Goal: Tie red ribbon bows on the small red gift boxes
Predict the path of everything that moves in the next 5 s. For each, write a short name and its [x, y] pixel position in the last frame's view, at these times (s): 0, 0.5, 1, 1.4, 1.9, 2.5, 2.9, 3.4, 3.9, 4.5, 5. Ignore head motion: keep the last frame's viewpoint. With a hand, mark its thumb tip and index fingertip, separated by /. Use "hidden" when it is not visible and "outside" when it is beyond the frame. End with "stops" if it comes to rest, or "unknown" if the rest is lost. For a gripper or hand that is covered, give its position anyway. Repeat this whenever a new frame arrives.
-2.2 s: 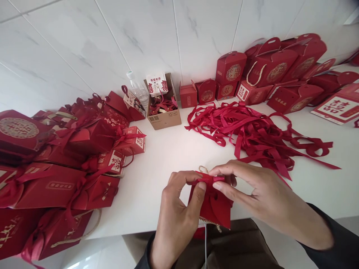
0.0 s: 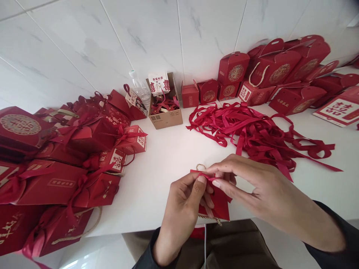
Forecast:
red satin ribbon: [209, 179] [207, 181] [211, 184] [209, 177] [208, 179] [208, 178] [206, 177] [209, 178] [207, 182] [209, 184] [211, 187]
left hand: [211, 174]/[214, 192] [214, 177]/[217, 183] [218, 181]/[220, 188] [217, 175]/[218, 184] [206, 171]/[213, 177] [208, 172]/[214, 190] [214, 175]/[219, 190] [214, 175]/[221, 185] [209, 172]/[214, 177] [207, 187]/[210, 175] [201, 183]/[214, 179]
right hand: [216, 178]/[209, 177] [219, 185]/[208, 190] [218, 180]/[206, 182] [215, 174]/[210, 171] [217, 179]/[215, 185] [215, 176]/[210, 170] [212, 173]/[210, 177] [214, 174]/[214, 179] [218, 183]/[216, 190] [213, 182]/[210, 182] [212, 184]/[209, 187]

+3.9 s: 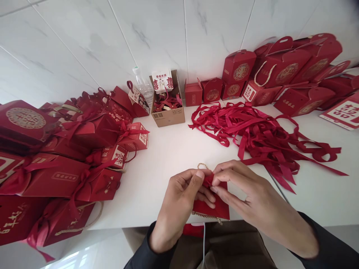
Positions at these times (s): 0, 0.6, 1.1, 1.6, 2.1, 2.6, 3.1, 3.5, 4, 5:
small red gift box: [213, 198] [211, 198] [210, 197] [205, 196] [206, 195] [207, 192] [208, 189] [208, 188] [208, 187] [208, 191]
red satin ribbon: [208, 181] [210, 183] [212, 186] [207, 189] [207, 188] [205, 184] [207, 183] stops
left hand: [210, 172]/[215, 176] [208, 186]/[211, 174] [202, 182]/[215, 178] [197, 190]/[202, 182] [193, 193]/[203, 186] [192, 195]/[200, 188] [186, 197]/[197, 190] [189, 191]/[199, 186] [189, 203]/[199, 193] [200, 206]/[207, 212]
right hand: [219, 183]/[217, 190] [214, 181]/[211, 182] [213, 183]/[210, 186] [212, 182]/[210, 191] [212, 179]/[217, 189] [216, 172]/[220, 178] [219, 169]/[215, 169] [216, 170]/[216, 171] [216, 166]/[216, 169] [218, 171]/[211, 161]

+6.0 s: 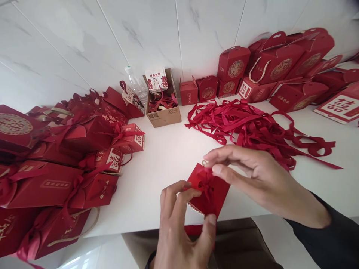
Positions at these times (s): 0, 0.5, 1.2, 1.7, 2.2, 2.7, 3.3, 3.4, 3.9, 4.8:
small red gift box: [208, 191] [207, 191] [208, 192] [207, 194] [205, 192] [202, 191] [200, 190] [201, 190] [202, 190] [203, 188]
red satin ribbon: [206, 187] [206, 188] [206, 188] [208, 189] [202, 187] [200, 184] stops
left hand: [201, 209]/[203, 199] [193, 195]/[199, 201] [194, 198]/[199, 204] [199, 175]/[204, 174] [196, 166]/[197, 170] [185, 181]/[181, 174] [198, 194]/[198, 192] [196, 191]/[199, 191] [197, 190]/[197, 189] [193, 190]/[195, 188]
right hand: [213, 166]/[204, 160] [212, 172]/[214, 178] [213, 167]/[214, 172] [213, 173]/[209, 174] [213, 172]/[212, 177] [215, 171]/[213, 172] [207, 178]/[204, 185] [207, 179]/[204, 186] [210, 172]/[194, 166] [207, 170]/[208, 177]

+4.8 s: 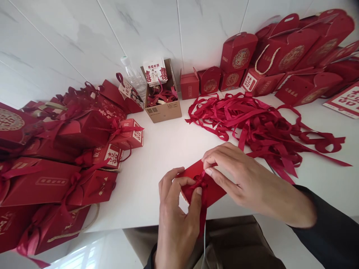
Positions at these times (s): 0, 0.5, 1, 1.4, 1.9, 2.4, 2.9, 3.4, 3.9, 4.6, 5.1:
small red gift box: [204, 186] [204, 188] [205, 188] [204, 188] [205, 187] [207, 187] [207, 187] [209, 190] stops
red satin ribbon: [201, 182] [202, 184] [202, 184] [201, 183] [202, 185] [205, 184] [206, 186] [208, 187] stops
left hand: [193, 188]/[195, 185] [191, 182]/[195, 189] [192, 188]/[195, 180] [190, 188]/[194, 190] [191, 185]/[196, 200] [192, 183]/[200, 190] [196, 181]/[203, 188] [198, 178]/[211, 191] [202, 181]/[204, 190] [203, 188]/[205, 191] [201, 182]/[207, 193]
right hand: [209, 167]/[209, 175] [206, 172]/[210, 177] [207, 171]/[209, 177] [211, 164]/[207, 164] [208, 176]/[212, 183] [208, 171]/[216, 181] [208, 174]/[216, 181] [207, 168]/[222, 182] [208, 170]/[224, 183] [210, 166]/[228, 181] [209, 170]/[224, 182]

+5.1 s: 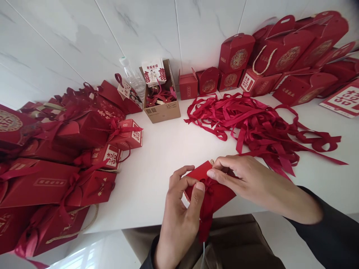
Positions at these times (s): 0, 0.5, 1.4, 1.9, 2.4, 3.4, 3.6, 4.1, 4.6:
left hand: [199, 182]/[206, 193] [197, 181]/[203, 193] [190, 180]/[195, 196] [197, 183]/[197, 194] [187, 187]/[189, 200] [198, 189]/[197, 193] [199, 189]/[197, 195] [197, 187]/[197, 193] [197, 184]/[196, 188]
right hand: [207, 170]/[223, 181] [207, 177]/[212, 183] [213, 169]/[204, 156] [209, 172]/[202, 159] [216, 169]/[208, 160] [213, 188]/[212, 176] [212, 171]/[213, 174] [218, 163]/[217, 163] [217, 196]/[221, 205]

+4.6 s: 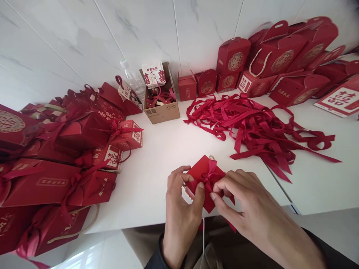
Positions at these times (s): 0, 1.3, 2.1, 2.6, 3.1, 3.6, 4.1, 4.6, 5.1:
left hand: [197, 182]/[196, 186] [193, 183]/[200, 195] [197, 184]/[200, 187] [199, 185]/[200, 177] [203, 169]/[207, 170] [202, 162]/[205, 168] [204, 169]/[205, 168] [199, 167]/[199, 167] [206, 169]/[209, 172]
right hand: [216, 193]/[220, 202] [213, 165]/[215, 171] [211, 177]/[216, 178] [215, 166]/[213, 166] [214, 165]/[208, 163] [209, 166]/[210, 170] [208, 163]/[206, 173] [208, 166]/[207, 177] [209, 167]/[208, 172]

